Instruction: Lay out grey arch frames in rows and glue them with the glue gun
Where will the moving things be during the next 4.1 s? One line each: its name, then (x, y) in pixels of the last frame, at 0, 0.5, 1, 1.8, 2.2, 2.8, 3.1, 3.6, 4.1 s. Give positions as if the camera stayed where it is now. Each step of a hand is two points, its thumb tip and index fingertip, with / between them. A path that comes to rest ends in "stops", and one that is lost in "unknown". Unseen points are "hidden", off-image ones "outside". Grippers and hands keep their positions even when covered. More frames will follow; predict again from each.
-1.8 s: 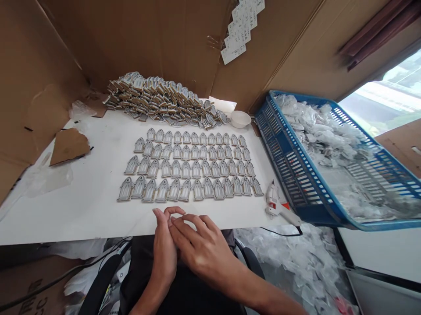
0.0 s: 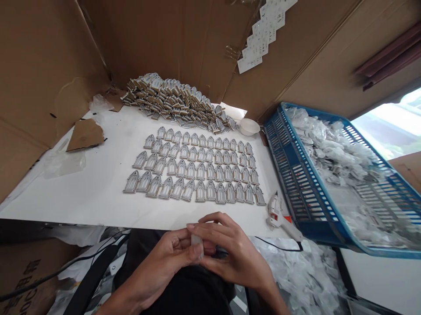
left hand: (205, 245)/(209, 235) (202, 249)/(205, 237) (204, 252)/(209, 244) (201, 252)/(207, 242) (202, 248)/(205, 232) (201, 250)/(204, 240) (201, 252)/(204, 235) (199, 247)/(201, 235) (194, 245)/(195, 236)
right hand: (195, 256)/(186, 229) (194, 257)/(184, 235) (195, 254)/(183, 236) (195, 255)/(183, 233) (192, 253)/(183, 232) (190, 254)/(184, 228) (190, 254)/(184, 235) (199, 255)/(190, 220) (183, 264)/(181, 235)

